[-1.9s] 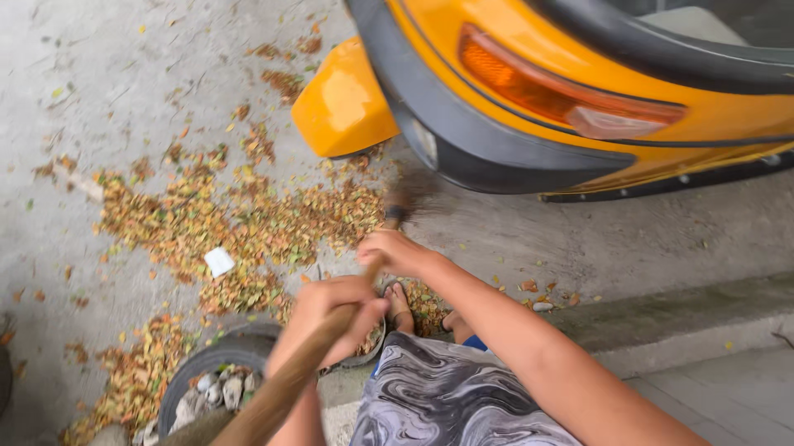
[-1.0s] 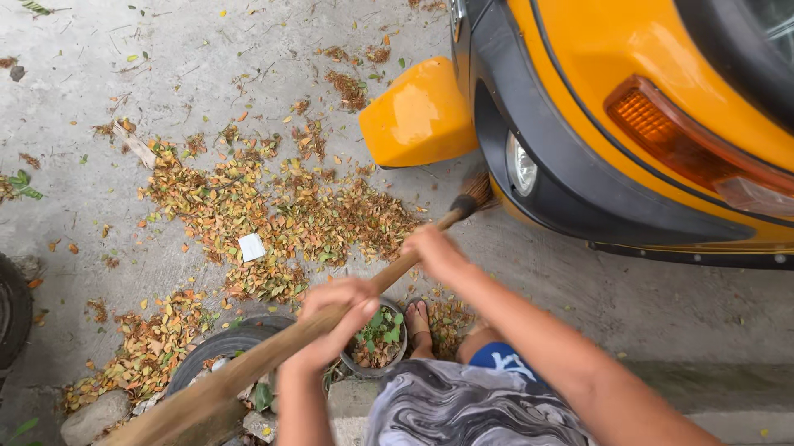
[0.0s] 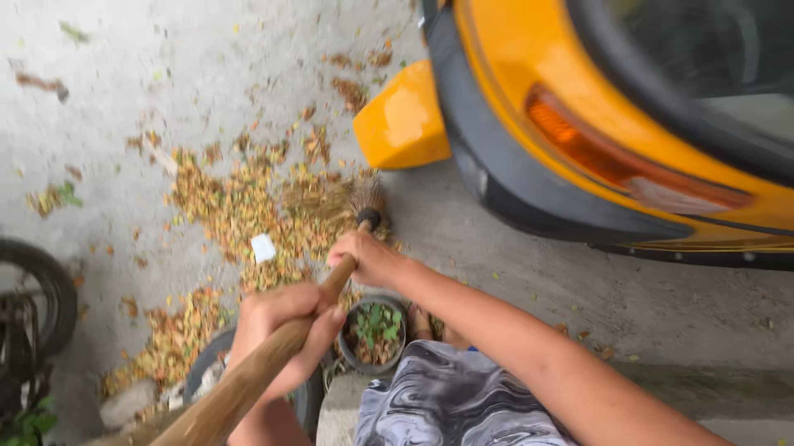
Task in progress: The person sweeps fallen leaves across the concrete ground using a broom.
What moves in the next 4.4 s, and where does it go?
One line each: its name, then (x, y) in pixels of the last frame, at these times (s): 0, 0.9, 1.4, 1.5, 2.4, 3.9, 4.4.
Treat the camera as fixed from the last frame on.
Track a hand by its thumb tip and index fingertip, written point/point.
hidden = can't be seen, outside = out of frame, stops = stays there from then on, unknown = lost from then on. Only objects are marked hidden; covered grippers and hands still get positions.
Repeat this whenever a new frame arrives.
wooden-handled stick broom: (340, 274) (564, 274) (581, 290) (570, 296) (600, 293) (440, 270) (415, 258)
pile of dry fallen leaves: (267, 217) (349, 226) (387, 230) stops
left hand: (336, 313)/(323, 319) (548, 277)/(546, 267) (545, 297)/(548, 295) (546, 306)/(549, 304) (599, 271)/(596, 273) (429, 246)/(439, 258) (385, 233)/(392, 241)
right hand: (346, 264)/(344, 265) (538, 274)/(557, 271) (603, 283)/(607, 287) (589, 286)/(591, 292) (598, 277)/(588, 283) (455, 264)/(450, 272) (442, 263)/(432, 266)

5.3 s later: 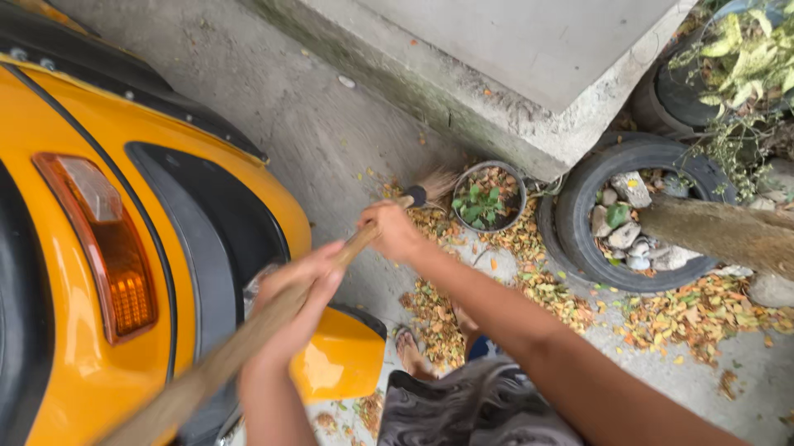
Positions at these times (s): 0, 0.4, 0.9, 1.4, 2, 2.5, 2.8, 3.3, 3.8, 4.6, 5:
wooden-handled stick broom: (359, 240) (340, 250) (310, 318) (278, 312) (266, 319) (315, 248) (351, 221) (342, 257) (309, 327) (315, 279) (327, 281)
pile of dry fallen leaves: (527, 291) (498, 301) (442, 398) outside (542, 330) stops
left hand: (335, 275)/(337, 267) (324, 276)/(324, 270) (285, 355)/(284, 349) (225, 378)/(230, 368) (188, 393)/(196, 388) (263, 284)/(272, 277) (313, 260)/(312, 255) (322, 295)/(320, 287) (272, 368)/(275, 364) (277, 314)/(281, 304) (296, 308)/(296, 302)
right hand: (363, 231)/(360, 226) (345, 242)/(346, 237) (324, 284)/(337, 285) (295, 280)/(304, 280) (291, 296)/(292, 289) (330, 238)/(332, 236) (357, 210)/(361, 207) (348, 243)/(352, 240) (326, 306)/(333, 300) (332, 264)/(337, 262) (336, 261)/(345, 258)

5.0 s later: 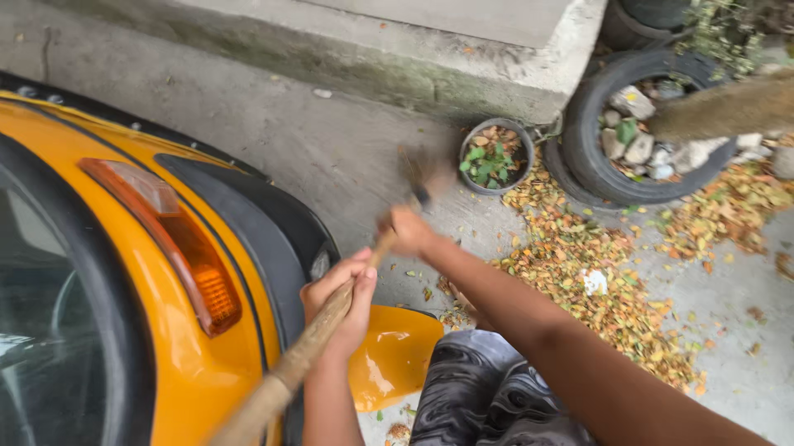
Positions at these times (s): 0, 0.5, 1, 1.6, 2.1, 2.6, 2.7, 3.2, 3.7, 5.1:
wooden-handled stick broom: (380, 250) (383, 379) (446, 427) (497, 409) (445, 403) (564, 353) (606, 355) (603, 313) (604, 299) (622, 297)
pile of dry fallen leaves: (583, 282) (583, 282) outside outside outside outside outside (746, 389) stops
white paper scrap: (595, 282) (595, 282) (595, 282) (595, 282) (595, 282) outside outside (769, 369) stops
left hand: (368, 268)/(364, 264) outside outside (481, 425)/(486, 435) outside (553, 369)/(563, 377) (632, 409)/(636, 407) (677, 387)/(683, 384) (670, 365)/(683, 362) (711, 364)/(701, 368)
right hand: (376, 239)/(384, 234) (377, 336)/(388, 331) (429, 402)/(423, 384) (505, 399)/(507, 391) (410, 351)/(424, 346) (545, 342)/(552, 335) (566, 333)/(576, 325) (542, 285)/(554, 286) (548, 264)/(556, 269) (569, 275)/(565, 271)

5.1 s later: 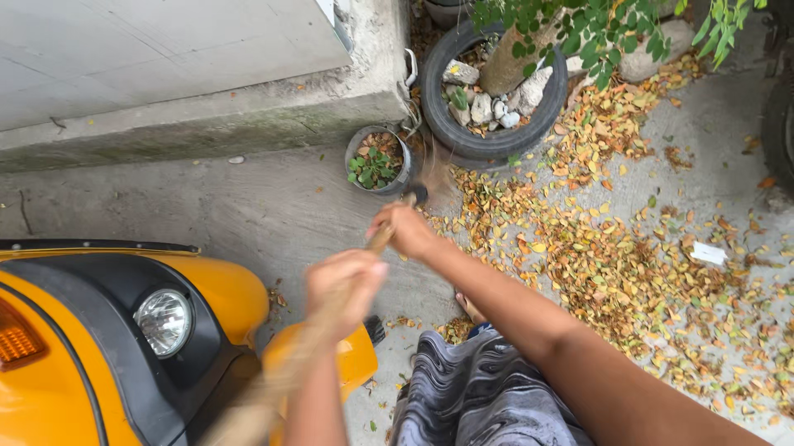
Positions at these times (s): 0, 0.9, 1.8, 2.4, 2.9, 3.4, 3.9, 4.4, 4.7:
wooden-handled stick broom: (378, 240) (382, 224) (348, 304) (356, 279) (313, 369) (361, 383) (305, 412) (385, 394) (286, 397)
pile of dry fallen leaves: (627, 275) (627, 275) (627, 275) (627, 275) (564, 308) outside outside outside outside
left hand: (378, 268)/(376, 274) (399, 257)/(395, 260) (325, 374)/(322, 384) (348, 333)/(346, 338) (258, 439)/(264, 445) (341, 421)/(343, 427) outside (328, 414)/(341, 424) outside
right hand: (382, 237)/(374, 235) (372, 212)/(369, 210) (356, 273)/(358, 270) (367, 253)/(362, 251) (345, 340)/(334, 341) (372, 364)/(369, 359) (315, 383)/(314, 376) (416, 382)/(410, 373) (303, 366)/(295, 360)

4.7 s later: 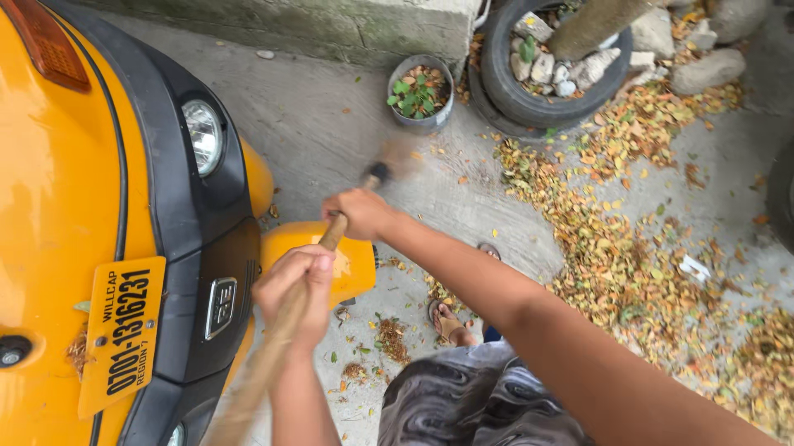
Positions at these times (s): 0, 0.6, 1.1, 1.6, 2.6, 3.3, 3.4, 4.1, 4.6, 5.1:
wooden-handled stick broom: (333, 234) (446, 202) (420, 170) (426, 152) (583, 229) (552, 201) (559, 211) (732, 115) (752, 84) (728, 70)
pile of dry fallen leaves: (639, 279) (705, 250) (731, 201) (731, 201) outside (724, 377) stops
left hand: (325, 257)/(325, 264) (419, 185)/(428, 197) (419, 166)/(421, 175) (452, 144)/(445, 153) (594, 203)/(593, 218) (606, 224)/(595, 225) (594, 223)/(587, 230) outside outside outside
right hand: (336, 228)/(330, 220) (463, 211)/(459, 206) (418, 172)/(413, 168) (411, 167)/(408, 162) (567, 243)/(566, 237) (516, 200)/(516, 188) (529, 210)/(529, 202) (670, 109)/(671, 106) (693, 84)/(694, 80) (667, 82)/(666, 75)

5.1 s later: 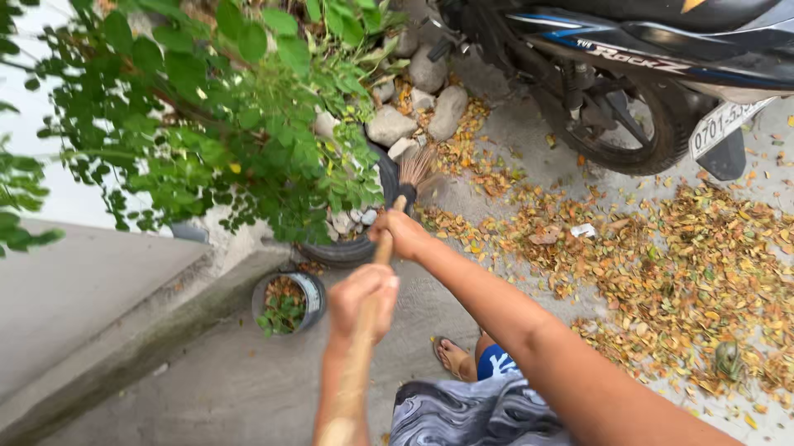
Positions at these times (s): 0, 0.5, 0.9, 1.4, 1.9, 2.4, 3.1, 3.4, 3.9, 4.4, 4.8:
wooden-handled stick broom: (383, 249) (413, 167) (462, 110) (467, 92) (478, 64) (477, 66) (435, 102) (458, 81) (436, 124) (397, 182) (378, 220)
left hand: (391, 280)/(389, 283) (428, 185)/(422, 189) (489, 110)/(480, 110) (503, 64)/(499, 65) (513, 48)/(506, 49) (513, 37)/(509, 39) (446, 74)/(445, 76) (474, 73)/(471, 70) (452, 125)/(447, 132) (402, 191)/(403, 196) (364, 236)/(363, 248)
right hand: (380, 242)/(375, 239) (399, 167)/(398, 165) (444, 125)/(443, 123) (442, 117)/(442, 114) (452, 78)/(452, 75) (448, 83)/(451, 87) (422, 128)/(425, 125) (446, 92)/(444, 87) (423, 131)/(421, 128) (402, 183)/(392, 181) (397, 216)/(386, 213)

